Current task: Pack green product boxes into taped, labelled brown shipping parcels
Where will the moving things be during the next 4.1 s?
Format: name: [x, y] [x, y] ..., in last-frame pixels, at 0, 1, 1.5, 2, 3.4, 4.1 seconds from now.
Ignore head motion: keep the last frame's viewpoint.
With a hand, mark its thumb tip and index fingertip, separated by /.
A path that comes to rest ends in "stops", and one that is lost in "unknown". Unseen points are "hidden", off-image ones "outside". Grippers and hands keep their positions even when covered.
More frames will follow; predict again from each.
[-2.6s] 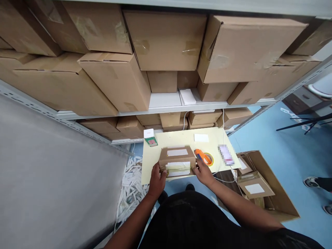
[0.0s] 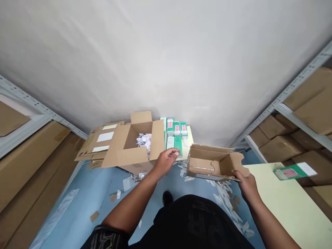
small brown shipping box with white labels: [214, 163] [193, 163] [190, 158] [216, 169] [300, 199] [300, 199]
green product box: [293, 172] [293, 172] [293, 172] [293, 172] [292, 163] hidden
crumpled white paper wad: hidden hidden [166, 136] [205, 166] [287, 185] [287, 185]
left hand: [177, 152]/[180, 152] [149, 135]/[148, 134] [160, 136]/[167, 131] [204, 161]/[209, 151] [307, 167]/[300, 160] unknown
right hand: [233, 170]/[233, 169] [204, 166]/[207, 169] [205, 163]/[206, 165] [236, 183]/[235, 183] outside/[323, 240] outside

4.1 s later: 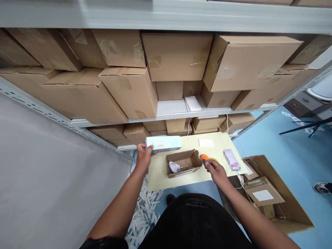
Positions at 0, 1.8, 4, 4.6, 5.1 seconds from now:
small brown shipping box with white labels: [183, 163] [185, 180] outside outside outside
green product box: hidden [183, 178] outside outside outside
right hand: [206, 163]/[204, 164] [196, 172]/[194, 168] outside outside outside

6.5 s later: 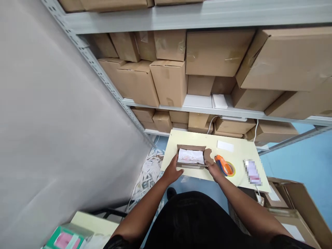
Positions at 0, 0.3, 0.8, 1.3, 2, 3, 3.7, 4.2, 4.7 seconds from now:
orange and blue tape dispenser: [225, 165] [225, 165] [225, 165] [225, 165] [224, 161] [188, 156] [196, 155] [207, 152] [208, 152]
left hand: [182, 170]/[178, 153] [180, 165]/[181, 154] [178, 149]/[177, 141] [180, 158]/[182, 155] [180, 157]/[182, 155] [178, 152]/[180, 155] [167, 151]/[168, 154] [182, 155]/[177, 143] [179, 156]/[179, 149]
right hand: [205, 160]/[203, 158] [212, 160]/[208, 157] [202, 159]/[203, 160] [202, 160]/[206, 158] [224, 164]/[225, 167] [186, 152]/[192, 157] [196, 151]/[200, 154] [206, 147]/[215, 154] [207, 147]/[216, 154]

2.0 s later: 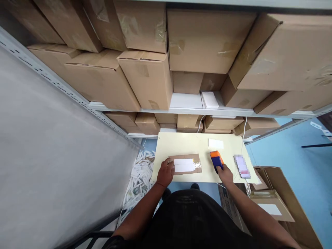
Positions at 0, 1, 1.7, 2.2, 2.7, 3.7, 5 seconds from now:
orange and blue tape dispenser: [217, 161] [181, 165] [190, 162] [201, 159] [202, 159] [189, 164] [190, 162]
left hand: [172, 166]/[175, 163] [171, 163]/[172, 165] [157, 162]/[159, 165] [175, 168]/[168, 153] [171, 166]/[171, 159] [165, 164]/[165, 166] [181, 174]/[179, 155]
right hand: [218, 166]/[219, 168] [179, 162]/[186, 166] [190, 160]/[194, 162] [201, 156]/[211, 161] [202, 156]/[212, 162] [189, 161]/[196, 165] [188, 159]/[195, 162]

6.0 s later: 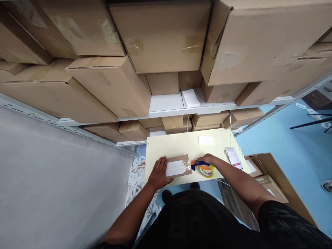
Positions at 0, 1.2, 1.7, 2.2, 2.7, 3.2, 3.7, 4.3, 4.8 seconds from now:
small brown shipping box with white labels: [176, 167] [175, 168] [176, 168] [175, 168] [177, 164] [179, 162] [179, 162] [179, 162] [174, 159]
orange and blue tape dispenser: [203, 167] [202, 155] [205, 158] [206, 159] [206, 159] [204, 156] [210, 173] [218, 183] [201, 191]
left hand: [173, 179]/[168, 158] [172, 179]/[168, 159] [173, 177]/[169, 159] [161, 167]/[164, 167] [167, 178]/[163, 165] [172, 180]/[174, 180] [202, 163]/[201, 167] [198, 151]/[195, 154] [192, 159]/[193, 159]
right hand: [196, 158]/[202, 163] [200, 154]/[207, 156] [205, 163]/[207, 161] [188, 166]/[186, 165] [195, 175]/[191, 162] [205, 161]/[206, 160] [216, 179]/[214, 177] [218, 176]/[219, 187] [203, 182]/[199, 191]

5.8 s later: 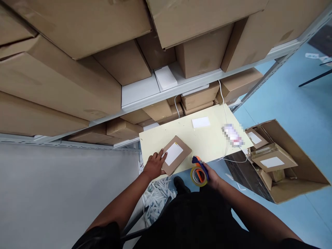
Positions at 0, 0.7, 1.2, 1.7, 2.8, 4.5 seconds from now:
small brown shipping box with white labels: [174, 154] [169, 145] [170, 144] [166, 150] [168, 148] [163, 149]
orange and blue tape dispenser: [199, 172] [187, 141] [196, 167] [187, 144] [186, 143] [178, 138]
left hand: [165, 172]/[168, 154] [179, 159]/[170, 143] [181, 154]/[170, 141] [173, 162]/[168, 146] [177, 162]/[169, 147] [174, 164]/[170, 151]
right hand: [203, 162]/[197, 169] [186, 133]/[184, 140] [198, 158]/[192, 165] [186, 134]/[185, 139] [186, 135]/[186, 141] [178, 129]/[179, 136]

